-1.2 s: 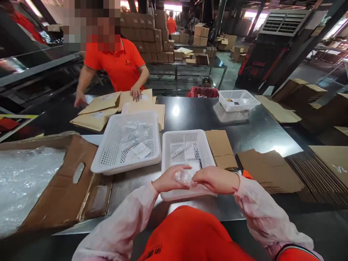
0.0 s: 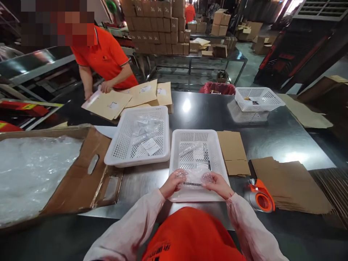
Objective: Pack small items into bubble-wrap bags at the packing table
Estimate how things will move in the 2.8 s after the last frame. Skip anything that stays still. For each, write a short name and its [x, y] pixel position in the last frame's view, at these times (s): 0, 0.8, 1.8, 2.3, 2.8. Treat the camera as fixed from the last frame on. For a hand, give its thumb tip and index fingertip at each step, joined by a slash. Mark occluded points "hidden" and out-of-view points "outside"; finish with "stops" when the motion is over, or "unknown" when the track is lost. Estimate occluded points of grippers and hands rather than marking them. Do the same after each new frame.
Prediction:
bubble-wrap bag with pen inside: [194, 178] [196, 155] [190, 143] stops
clear bubble-wrap bag: hidden hidden hidden [56, 152] [64, 127]
thin dark pen: hidden hidden [183, 142] [29, 141] [105, 133]
left hand: [188, 178]/[187, 175] [186, 159]/[188, 157] [172, 149]/[172, 145] [42, 153]/[38, 154] [95, 146]/[103, 141]
right hand: [201, 186]/[202, 179] [210, 162]/[210, 163] unknown

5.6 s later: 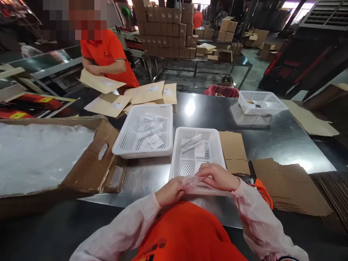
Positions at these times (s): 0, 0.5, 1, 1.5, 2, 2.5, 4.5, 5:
white perforated plastic basket: [197, 156] [197, 156] [197, 156] [197, 156] [197, 156] [199, 160] [146, 125] [146, 125]
clear bubble-wrap bag: [200, 187] [198, 176] [191, 176] [189, 176] [194, 172] [195, 144] [141, 116] hidden
thin dark pen: hidden [197, 188] [191, 186] [189, 184] [195, 180] hidden hidden hidden
clear bubble-wrap bag: hidden hidden hidden hidden hidden hidden [49, 142] [127, 153]
right hand: [204, 177]/[195, 182] [207, 167]/[205, 156] [201, 184]/[200, 181] [198, 180]/[198, 177] [203, 168]/[204, 169] [224, 173]/[227, 177] unknown

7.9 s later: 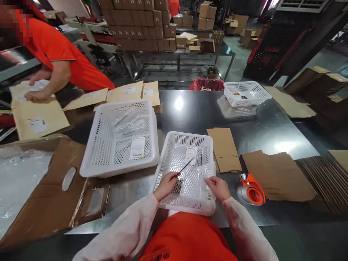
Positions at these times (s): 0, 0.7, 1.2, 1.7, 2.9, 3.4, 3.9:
clear bubble-wrap bag: [206, 178] [209, 181] [205, 187] [208, 191] [192, 188] [189, 188] [189, 194]
right hand: [205, 180]/[207, 183] [200, 189]/[196, 183] [188, 193]/[188, 182] [202, 180]/[201, 175] [207, 196]/[206, 190] [203, 201]/[204, 191] [202, 194]/[202, 188]

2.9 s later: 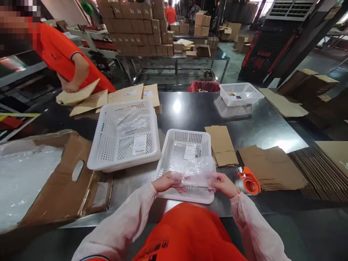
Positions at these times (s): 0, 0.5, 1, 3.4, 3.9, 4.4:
clear bubble-wrap bag: [192, 173] [189, 174] [190, 179] [173, 173] [173, 173] hidden
clear bubble-wrap bag: hidden hidden hidden [99, 126] [218, 177] [227, 161]
left hand: [183, 183]/[188, 181] [181, 182]/[185, 178] [182, 186]/[184, 180] [81, 128]/[85, 115] [191, 154]/[190, 155] [195, 165]/[193, 166]
right hand: [206, 182]/[205, 179] [202, 187]/[203, 180] [202, 181]/[201, 177] [168, 159]/[169, 147] [226, 166]/[223, 171] [217, 164]/[216, 166]

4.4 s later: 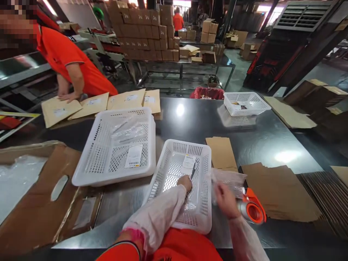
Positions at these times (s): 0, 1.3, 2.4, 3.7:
clear bubble-wrap bag: [228, 184] [201, 200] [191, 198] [181, 207]
thin dark pen: [192, 173] [185, 203] [191, 210] [180, 223]
left hand: [192, 181]/[190, 181] [186, 204]/[187, 209] [186, 207]/[189, 197] [170, 227]/[178, 211]
right hand: [217, 187]/[215, 187] [190, 201]/[186, 197] [198, 194]/[199, 183] [194, 215]/[197, 211]

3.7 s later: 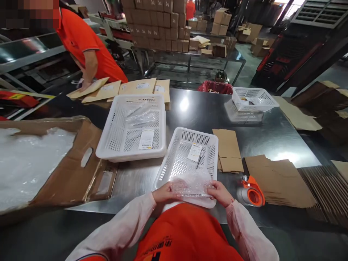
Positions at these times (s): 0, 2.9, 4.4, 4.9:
clear bubble-wrap bag: hidden outside [31, 198] [113, 178]
thin dark pen: hidden hidden [26, 200] [105, 194]
right hand: [203, 191]/[205, 189] outside outside [78, 181]/[95, 178]

